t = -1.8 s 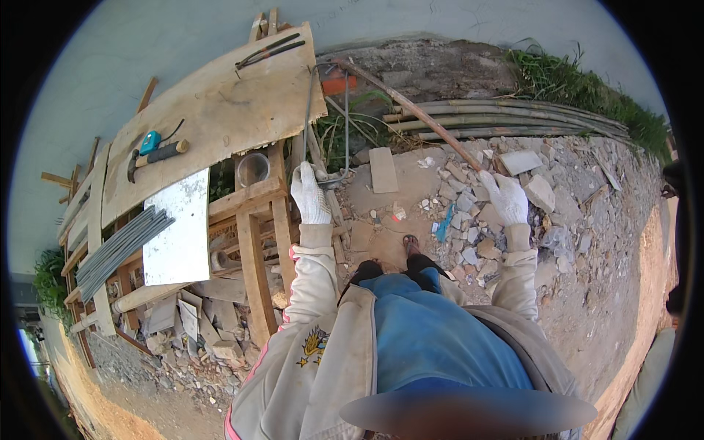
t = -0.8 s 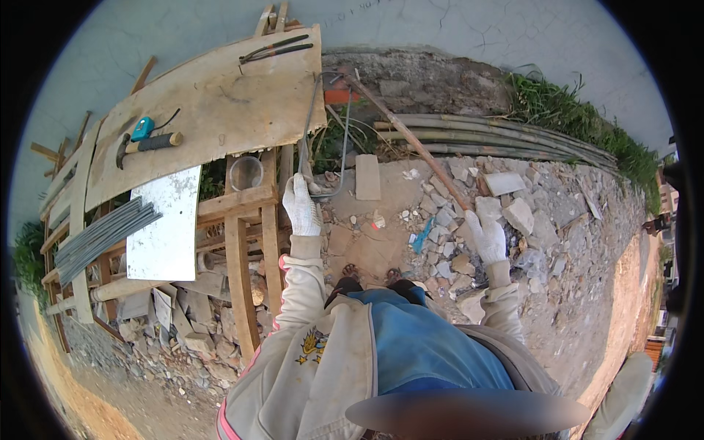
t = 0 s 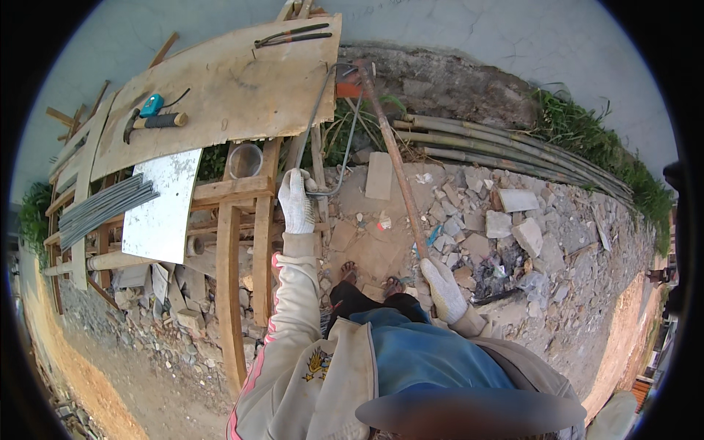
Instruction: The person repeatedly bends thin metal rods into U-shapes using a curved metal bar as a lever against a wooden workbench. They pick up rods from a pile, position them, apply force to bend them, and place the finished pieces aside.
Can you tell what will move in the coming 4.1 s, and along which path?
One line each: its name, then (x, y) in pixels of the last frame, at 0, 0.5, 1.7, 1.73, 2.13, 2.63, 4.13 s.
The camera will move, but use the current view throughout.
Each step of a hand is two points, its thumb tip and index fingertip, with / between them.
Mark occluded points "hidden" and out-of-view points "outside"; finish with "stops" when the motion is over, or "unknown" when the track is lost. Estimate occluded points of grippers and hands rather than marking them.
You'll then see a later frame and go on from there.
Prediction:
rusty metal bending bar: (396, 159) (362, 171) (499, 153) (494, 164) (437, 231) hidden hidden
rectangular bent metal rod: (330, 132) (327, 135) (384, 188) (381, 206) (338, 324) hidden hidden
left hand: (295, 170)/(307, 175) (301, 171)/(312, 177) (345, 220)/(349, 221) (349, 235)/(351, 236) (332, 334)/(338, 331) (346, 314)/(345, 316) (105, 234)/(110, 228)
right hand: (423, 262)/(422, 275) (338, 274)/(345, 281) (463, 226)/(466, 224) (471, 224)/(473, 220) (455, 243)/(458, 231) unknown

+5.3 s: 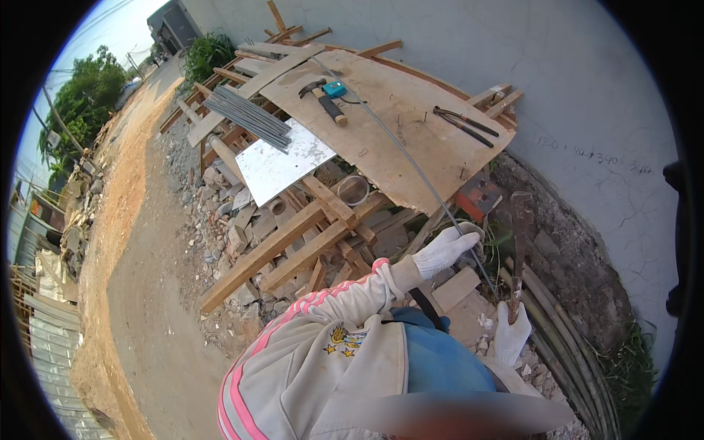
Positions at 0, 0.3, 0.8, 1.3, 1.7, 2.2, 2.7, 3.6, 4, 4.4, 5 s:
rusty metal bending bar: (519, 258) (561, 282) (568, 272) (564, 269) (562, 263) (564, 272) (565, 248) (538, 219) (537, 213) stops
thin gray metal rod: (418, 170) (484, 204) (503, 216) (491, 203) (487, 198) (489, 200) (487, 199) (485, 212) (484, 213) (484, 216) (497, 220)
left hand: (477, 235)/(482, 237) (503, 225)/(503, 229) (518, 235)/(514, 236) (457, 160)/(449, 153) (461, 168)/(451, 153) (466, 170)/(456, 156) (465, 171)/(454, 157) (457, 166)/(446, 148) (453, 166)/(444, 147) (451, 164)/(442, 147) (545, 287)/(546, 306)
right hand: (504, 305)/(506, 310) (542, 320)/(544, 324) (560, 307)/(565, 314) (556, 305)/(560, 315) (553, 299)/(558, 309) (549, 308)/(555, 317) (560, 298)/(567, 302) (551, 224)/(556, 227) (546, 216)/(550, 216) (545, 222)/(550, 222) (545, 222)/(553, 221)

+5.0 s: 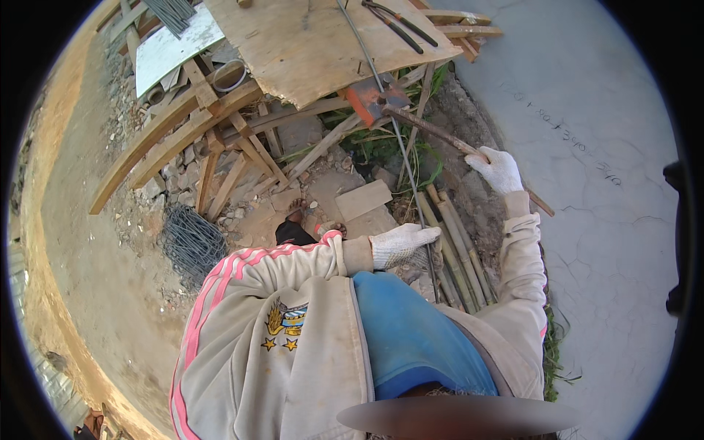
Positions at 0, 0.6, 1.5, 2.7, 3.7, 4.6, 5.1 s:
rusty metal bending bar: (464, 146) (460, 149) (441, 191) (412, 235) (334, 244) (336, 233) (481, 214)
thin gray metal rod: (398, 134) (397, 137) (344, 165) (329, 144) (293, 108) (337, 108) (361, 38)
left hand: (440, 233)/(437, 256) (431, 227)/(431, 246) (305, 261)/(302, 277) (250, 219)/(256, 208) (239, 119)/(248, 110) (217, 140)/(223, 143) (186, 149)/(188, 136)
right hand: (468, 159)/(480, 162) (463, 160)/(471, 162) (431, 192)/(444, 204) (404, 304)/(410, 306) (312, 288)/(325, 296) (301, 297)/(308, 306) (356, 286)/(363, 287)

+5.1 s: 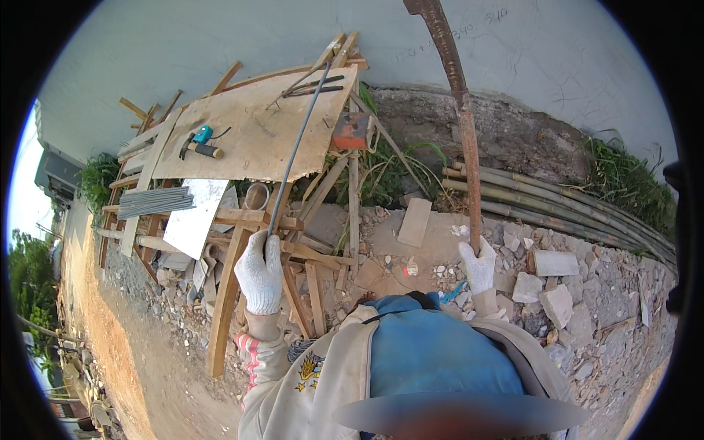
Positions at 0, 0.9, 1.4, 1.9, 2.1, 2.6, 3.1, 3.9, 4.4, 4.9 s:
rusty metal bending bar: (466, 121) (440, 75) (435, 97) (420, 95) (425, 95) (420, 99) (431, 88) (429, 121) (421, 120) (427, 120)
thin gray metal rod: (313, 99) (295, 68) (339, 121) (335, 125) (334, 124) (338, 126) (334, 128) stops
left hand: (273, 240)/(267, 235) (241, 277)/(247, 277) (286, 242)/(285, 240) (291, 241)/(289, 237) (287, 230)/(281, 221) (333, 136)/(328, 135) (327, 138)/(324, 136) stops
right hand: (460, 244)/(466, 244) (452, 152)/(449, 149) (469, 167)/(482, 171) (467, 154)/(482, 158) (465, 162)/(481, 167) (459, 167)/(476, 172) (488, 157)/(498, 159) (485, 105)/(494, 99) (476, 92)/(480, 87) (487, 98)/(489, 94)

